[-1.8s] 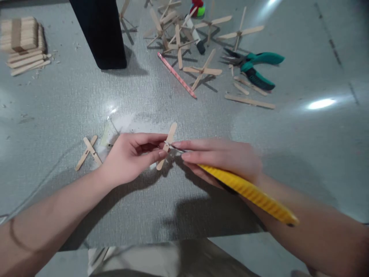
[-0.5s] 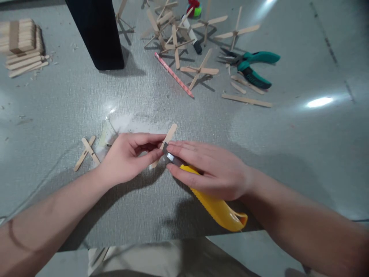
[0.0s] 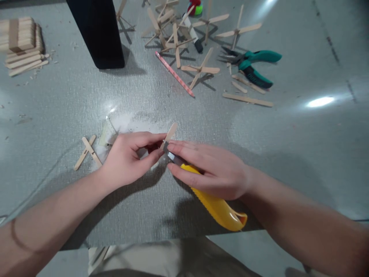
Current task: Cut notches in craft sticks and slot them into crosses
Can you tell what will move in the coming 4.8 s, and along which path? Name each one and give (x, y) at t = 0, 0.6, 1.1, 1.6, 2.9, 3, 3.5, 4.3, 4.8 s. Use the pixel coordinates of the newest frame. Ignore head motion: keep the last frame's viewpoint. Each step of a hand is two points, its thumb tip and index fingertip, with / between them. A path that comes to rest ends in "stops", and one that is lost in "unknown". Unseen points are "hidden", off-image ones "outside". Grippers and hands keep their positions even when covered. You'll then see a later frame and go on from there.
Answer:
yellow utility knife: (208, 194) (260, 188) (275, 201) (267, 214) (263, 212) (258, 213) (244, 223) (251, 225) (258, 228)
notched wooden craft stick: (165, 143) (164, 144) (169, 150) (171, 151) (168, 144) (167, 144) (167, 147) (167, 147) (164, 147)
left hand: (164, 152)/(172, 140) (166, 152)/(169, 142) (166, 154)/(171, 149) (160, 152)/(169, 158) (161, 148)/(165, 146) (160, 148)/(165, 145) (158, 156)/(163, 149) (154, 151)/(164, 146) (150, 141)/(155, 144)
right hand: (175, 171)/(161, 162) (203, 158)/(190, 152) (194, 167)/(175, 145) (193, 167)/(171, 147) (195, 163)/(177, 139) (194, 163)/(176, 141) (190, 164)/(173, 142) (187, 167)/(173, 142) (194, 164)/(180, 140)

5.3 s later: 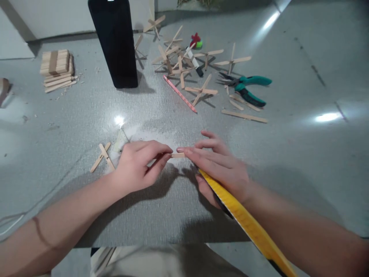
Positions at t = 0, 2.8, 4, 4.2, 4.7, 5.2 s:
yellow utility knife: (242, 217) hidden (191, 159) (181, 152) (191, 153) (191, 153)
notched wooden craft stick: (174, 155) hidden (155, 164) (155, 164) (121, 152) (120, 159)
notched wooden craft stick: (107, 156) (107, 156) (107, 156) (132, 151) (126, 151) (112, 147)
notched wooden craft stick: (100, 158) (100, 158) (100, 158) (129, 155) (123, 155) (111, 149)
left hand: (170, 156)/(171, 156) (137, 130)/(144, 130) (142, 170)/(146, 171) (123, 164)/(125, 162) (104, 159)/(109, 154) (103, 163)/(98, 154)

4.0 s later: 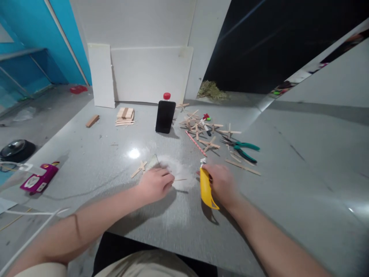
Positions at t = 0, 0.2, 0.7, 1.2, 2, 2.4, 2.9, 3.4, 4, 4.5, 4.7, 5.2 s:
yellow utility knife: (206, 187) (198, 181) (207, 181) stops
notched wooden craft stick: (180, 180) (180, 180) (160, 166) (154, 172) (159, 169) (159, 168) (157, 172) (160, 175) stops
notched wooden craft stick: (143, 167) (161, 170) (158, 168) (145, 165) (149, 157) (153, 160) (156, 170) (156, 173) stops
notched wooden craft stick: (138, 171) (159, 172) (156, 170) (143, 166) (145, 162) (148, 164) (151, 170) (152, 172) stops
left hand: (171, 181)/(173, 184) (159, 174)/(160, 174) (149, 167)/(152, 165) (141, 172)/(138, 165) (145, 163)/(150, 161) (150, 168)/(155, 161) (156, 176)/(158, 167) (158, 178)/(157, 173) stops
right hand: (202, 173)/(201, 170) (204, 170)/(199, 165) (158, 164)/(157, 165) (152, 176)/(155, 172) (162, 174)/(158, 175) (164, 175)/(159, 175) (164, 177)/(158, 176) (163, 179)/(156, 178) (163, 179)/(156, 179) (163, 180)/(156, 181) stops

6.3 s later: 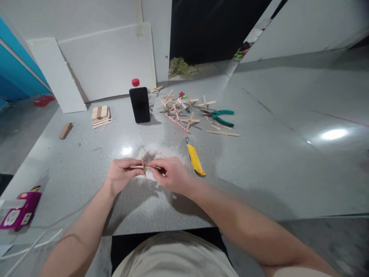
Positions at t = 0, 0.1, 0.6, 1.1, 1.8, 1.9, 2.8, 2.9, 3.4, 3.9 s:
notched wooden craft stick: (147, 167) (146, 166) (152, 161) (162, 145) (153, 153) (146, 160) (144, 165) (144, 166) (145, 167) (146, 164)
notched wooden craft stick: (144, 167) (143, 166) (149, 170) (144, 161) (140, 154) (141, 154) (144, 156) (144, 156) (146, 160) (147, 160)
notched wooden craft stick: (139, 167) (137, 167) (147, 174) (143, 164) (141, 160) (142, 162) (145, 163) (145, 163) (147, 167) (148, 167)
left hand: (145, 173)/(144, 165) (143, 172)/(144, 163) (146, 171)/(151, 160) (145, 170)/(145, 153) (142, 164)/(142, 154) (143, 165)/(143, 155) (147, 167)/(146, 158) (147, 167)/(146, 158) (147, 167)/(148, 161) (149, 168)/(150, 162)
right hand: (152, 169)/(147, 172) (152, 168)/(146, 170) (160, 160)/(150, 168) (164, 151)/(156, 146) (159, 154)/(158, 154) (155, 160)/(154, 161) (152, 165)/(149, 166) (151, 166)/(149, 167) (151, 167)/(148, 168) (150, 165)/(152, 166)

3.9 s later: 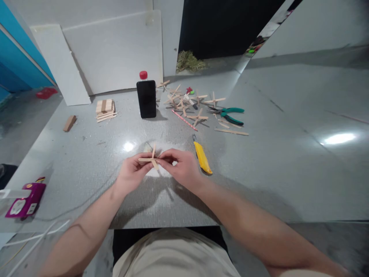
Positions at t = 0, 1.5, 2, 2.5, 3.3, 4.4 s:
notched wooden craft stick: (152, 159) (153, 165) (155, 166) (155, 166) (158, 168) (160, 177)
notched wooden craft stick: (153, 155) (154, 162) (157, 161) (156, 161) (158, 167) (157, 175)
notched wooden craft stick: (155, 163) (156, 169) (157, 169) (157, 169) (161, 170) (154, 178)
left hand: (156, 164)/(156, 157) (153, 166)/(156, 163) (154, 166)/(158, 164) (154, 166)/(158, 164) (157, 182)/(152, 153) (159, 184)/(157, 171)
right hand: (157, 161)/(158, 162) (156, 166)/(159, 169) (157, 167)/(158, 170) (157, 167)/(158, 168) (160, 167)/(161, 168) (161, 173)/(161, 173)

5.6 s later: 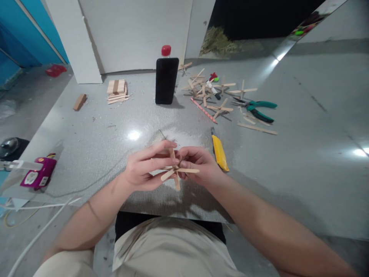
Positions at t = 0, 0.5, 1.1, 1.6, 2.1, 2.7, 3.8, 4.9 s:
notched wooden craft stick: (180, 170) (179, 170) (179, 169) (175, 165) (175, 163) (176, 161) (179, 169) (183, 171)
notched wooden craft stick: (171, 172) (170, 173) (169, 173) (169, 170) (169, 169) (168, 166) (170, 168) (173, 171)
left hand: (176, 177)/(180, 163) (175, 178)/(179, 165) (174, 176)/(179, 164) (173, 173)/(178, 161) (173, 172)/(177, 161) (175, 171)/(175, 160) (172, 179)/(174, 167) (166, 180)/(179, 166)
right hand: (181, 165)/(177, 165) (179, 165)/(175, 166) (174, 167)/(173, 167) (177, 168)/(179, 166) (176, 165)/(176, 163) (173, 164)/(175, 160) (181, 171)/(181, 171) (179, 174)/(183, 172)

